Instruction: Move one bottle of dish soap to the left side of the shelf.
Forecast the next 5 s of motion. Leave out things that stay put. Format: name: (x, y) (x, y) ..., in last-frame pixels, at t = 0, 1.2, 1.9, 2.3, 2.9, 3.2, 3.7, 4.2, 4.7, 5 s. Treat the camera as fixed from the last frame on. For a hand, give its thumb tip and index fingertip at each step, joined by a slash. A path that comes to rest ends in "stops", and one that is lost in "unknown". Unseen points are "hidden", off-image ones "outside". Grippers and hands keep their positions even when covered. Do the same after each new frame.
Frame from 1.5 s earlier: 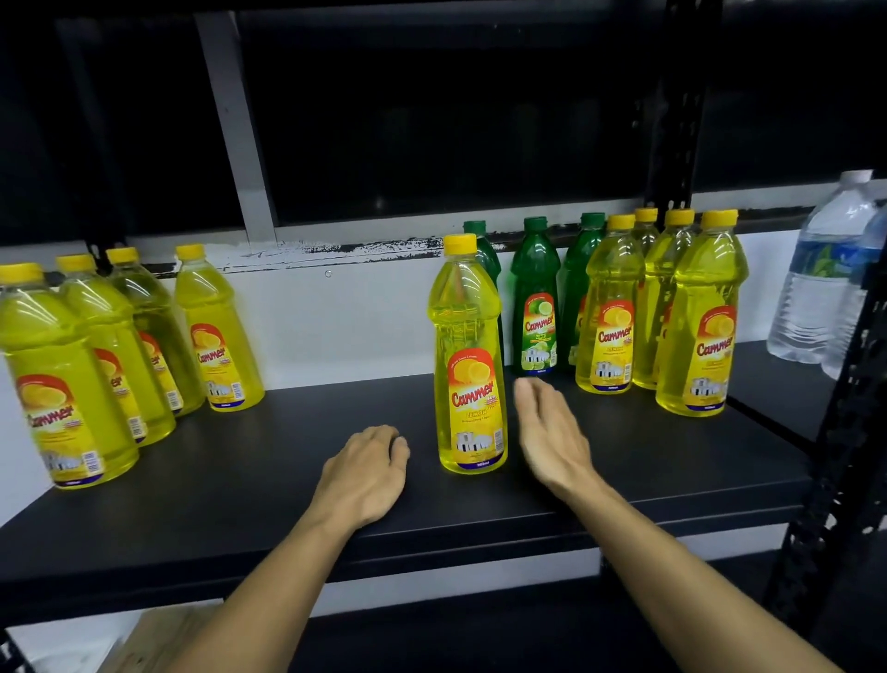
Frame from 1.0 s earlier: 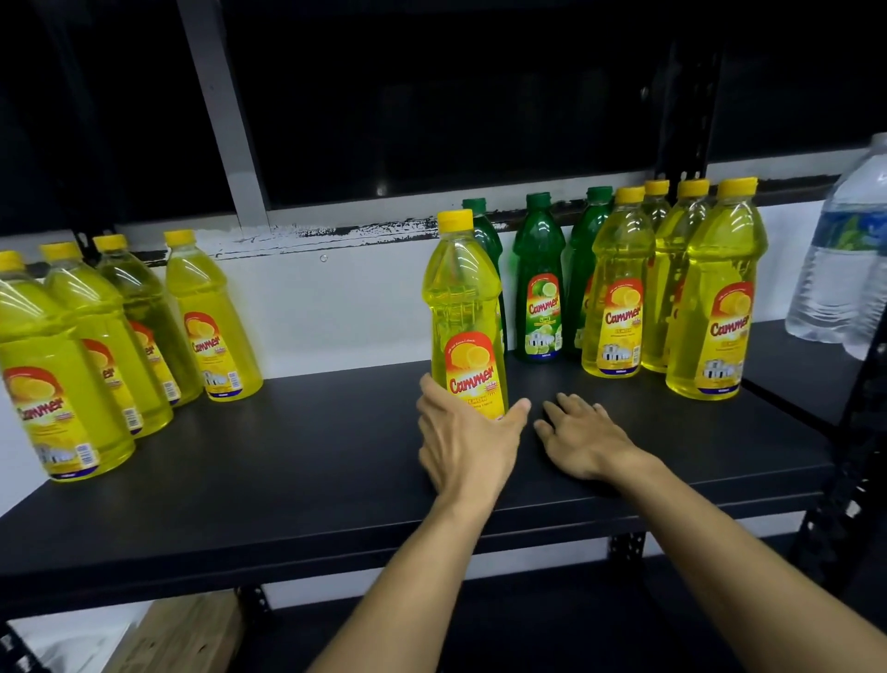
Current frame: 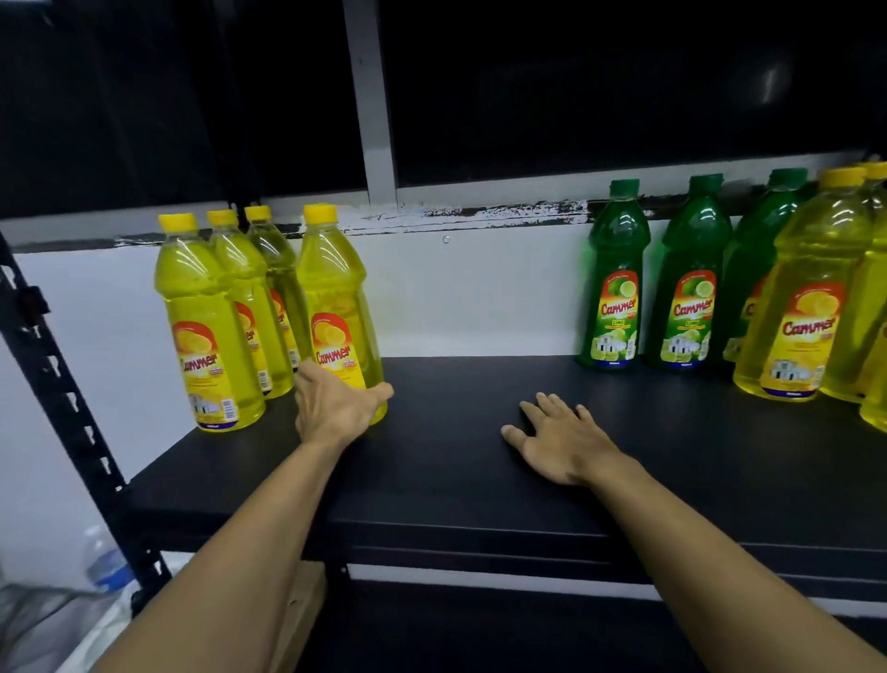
yellow dish soap bottle: (338, 316) (312, 301) (312, 303) (322, 307) stops
yellow dish soap bottle: (877, 389) (877, 389) (877, 389) (877, 389) (877, 389) (877, 389) outside outside (757, 333) (687, 336)
left hand: (391, 383)/(311, 363) (359, 359)/(296, 351) (358, 358)/(290, 352) (365, 391)/(289, 371) (561, 452)/(514, 396) (619, 459)/(604, 422) (630, 457)/(603, 417) (628, 457)/(597, 419) (630, 460)/(596, 421) (623, 461)/(596, 423)
right hand: (505, 424)/(522, 397) (502, 420)/(519, 393) (502, 420)/(519, 393) (503, 419)/(520, 393) (587, 454)/(592, 430) (839, 420)/(828, 415) outside (858, 382)/outside (700, 402)/(814, 376) (639, 405)/(746, 369)

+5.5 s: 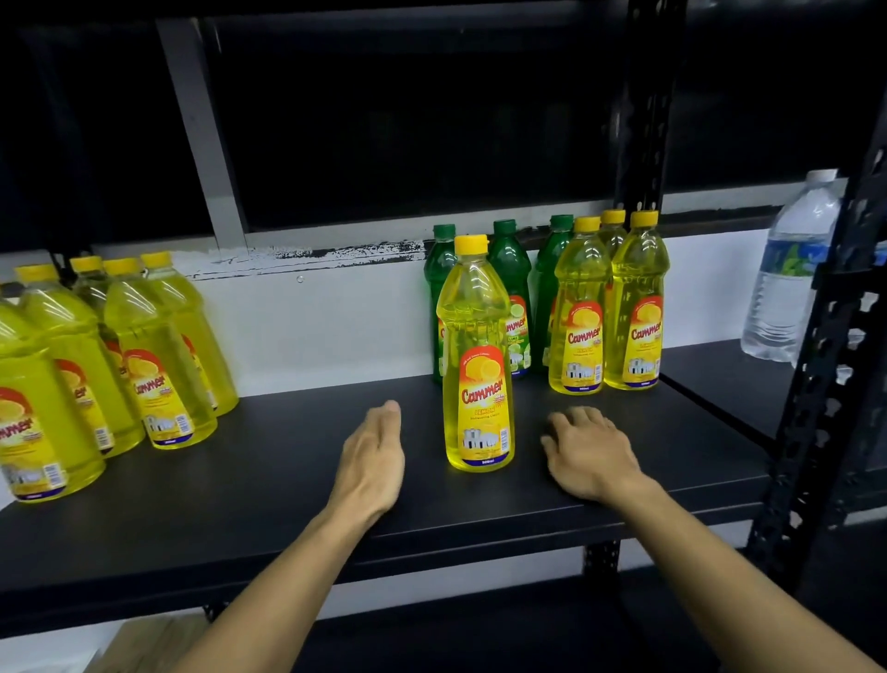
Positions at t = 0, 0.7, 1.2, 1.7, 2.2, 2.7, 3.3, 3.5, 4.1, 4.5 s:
yellow dish soap bottle: (475, 358) (438, 351) (237, 377) (118, 378) (112, 375) (110, 375) (103, 376) (121, 385) stops
left hand: (397, 405)/(397, 401) (487, 416)/(403, 386) (292, 433)/(204, 408) (187, 435)/(90, 430) (185, 431)/(83, 426) (185, 430)/(82, 424) (187, 440)/(80, 439) (189, 462)/(87, 463) (392, 454)/(379, 421) (429, 439)/(423, 418)
right hand: (544, 428)/(552, 413) (502, 445)/(507, 415) (379, 451)/(390, 418) (369, 441)/(387, 415) (369, 442)/(387, 415) (369, 442)/(387, 414) (369, 441)/(388, 415) (376, 437)/(395, 422) (478, 447)/(490, 433) (498, 439)/(510, 425)

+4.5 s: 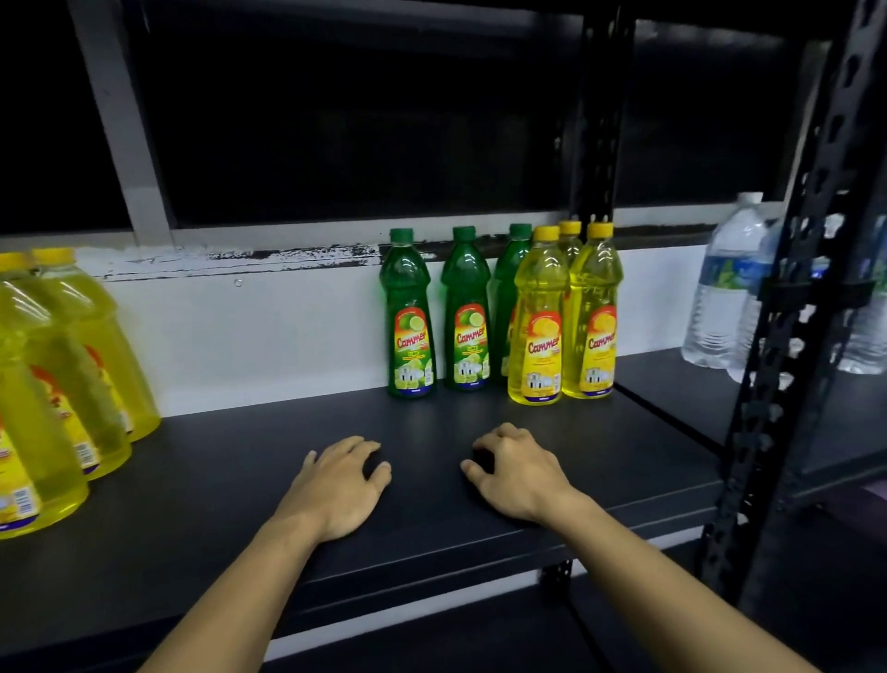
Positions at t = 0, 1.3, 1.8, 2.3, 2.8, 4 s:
yellow dish soap bottle: (539, 319) (485, 339) (433, 361) (432, 366) (429, 356) (178, 348)
left hand: (386, 459)/(379, 436) (389, 457)/(380, 436) (382, 459)/(378, 435) (356, 432)/(361, 421) (480, 411)/(392, 376) (226, 403)/(139, 379)
right hand: (462, 457)/(472, 440) (452, 398)/(512, 378) (390, 433)/(466, 394) (501, 428)/(514, 414) (490, 432)/(496, 410) (382, 440)/(393, 414)

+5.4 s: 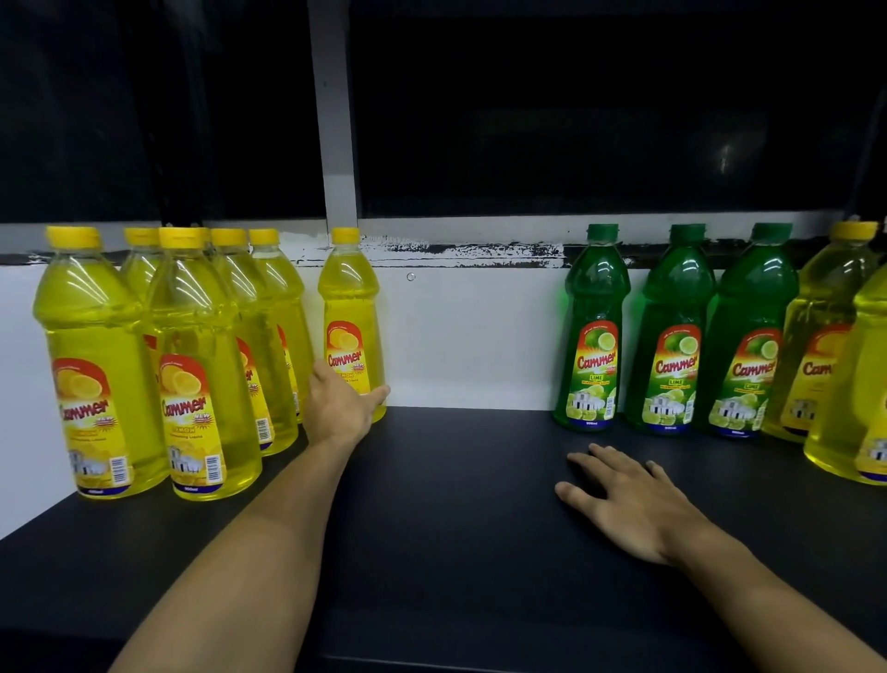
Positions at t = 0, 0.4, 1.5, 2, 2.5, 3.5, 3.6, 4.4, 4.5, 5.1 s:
yellow dish soap bottle: (856, 382) (856, 382) (856, 382) (871, 357) (862, 361) (717, 401) (720, 400) (721, 398) (719, 397) (662, 399)
left hand: (385, 381)/(323, 367) (386, 382)/(323, 366) (608, 512)/(577, 471) (612, 509)/(581, 468) (613, 510)/(582, 469) (605, 506)/(580, 473) (601, 493)/(582, 475) (837, 504)/(664, 428) (829, 500)/(661, 437) (743, 499)/(607, 443)
right hand: (560, 481)/(566, 446) (559, 480)/(565, 446) (790, 530)/(789, 512) (830, 419)/outside (814, 422)/outside (679, 493)/(788, 447) (718, 495)/(794, 444) (800, 527)/(786, 496) (800, 528)/(786, 497) (767, 530)/(761, 508)

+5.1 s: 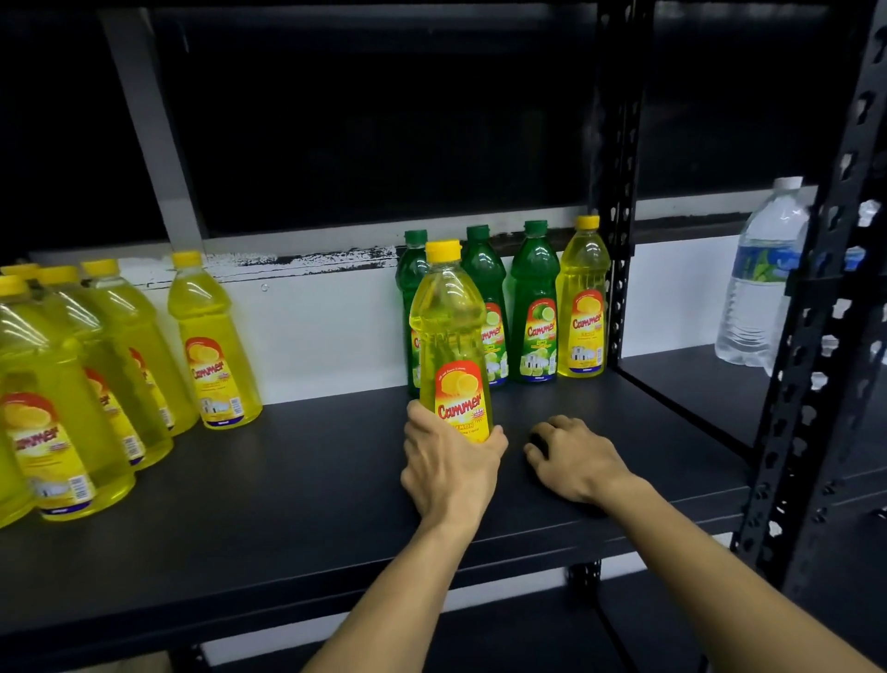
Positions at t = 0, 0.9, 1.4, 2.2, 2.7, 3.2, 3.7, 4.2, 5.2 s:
yellow dish soap bottle: (450, 364) (187, 376) (173, 366) stops
left hand: (499, 423)/(413, 402) (248, 431)/(160, 423) (234, 415)/(158, 415) (239, 411)/(157, 409) (237, 413)/(155, 416) (237, 423)/(144, 426) (395, 444)/(358, 408) (444, 427)/(419, 408) (443, 427)/(421, 407)
right hand: (526, 441)/(533, 428) (358, 460)/(379, 436) (356, 459)/(378, 434) (355, 459)/(375, 435) (355, 458)/(375, 434) (356, 458)/(376, 434) (423, 460)/(437, 449) (544, 412)/(552, 413) (556, 330)/(596, 331)

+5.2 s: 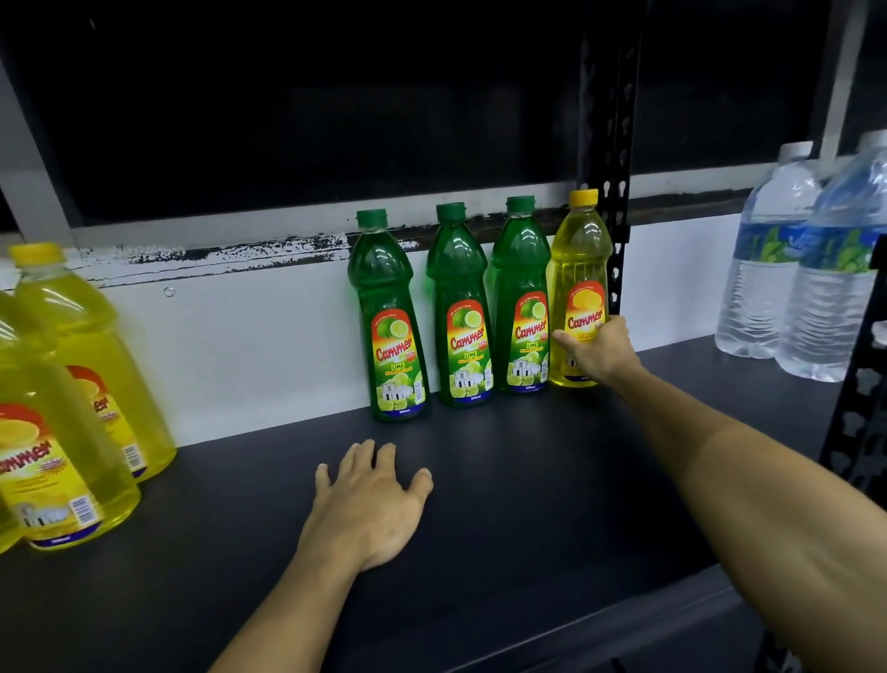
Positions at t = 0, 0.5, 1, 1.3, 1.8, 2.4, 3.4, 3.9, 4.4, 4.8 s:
yellow dish soap bottle: (581, 290) (570, 317) (490, 362) (412, 386) (377, 397) (377, 397) (143, 442) outside outside outside
left hand: (420, 465)/(390, 437) (422, 465)/(387, 439) (373, 516)/(352, 481) (294, 554)/(274, 514) (290, 551)/(273, 512) (269, 520)/(262, 489) (252, 528)/(82, 520) (77, 547)/outside (63, 536)/outside (62, 531)/outside
right hand: (549, 330)/(592, 328) (538, 370)/(567, 362) (456, 434)/(521, 407) (371, 471)/(454, 430) (372, 456)/(440, 407) (470, 484)/(470, 449) (467, 488)/(472, 453) (464, 489)/(469, 454) (466, 489)/(468, 460) (301, 565)/(325, 503)

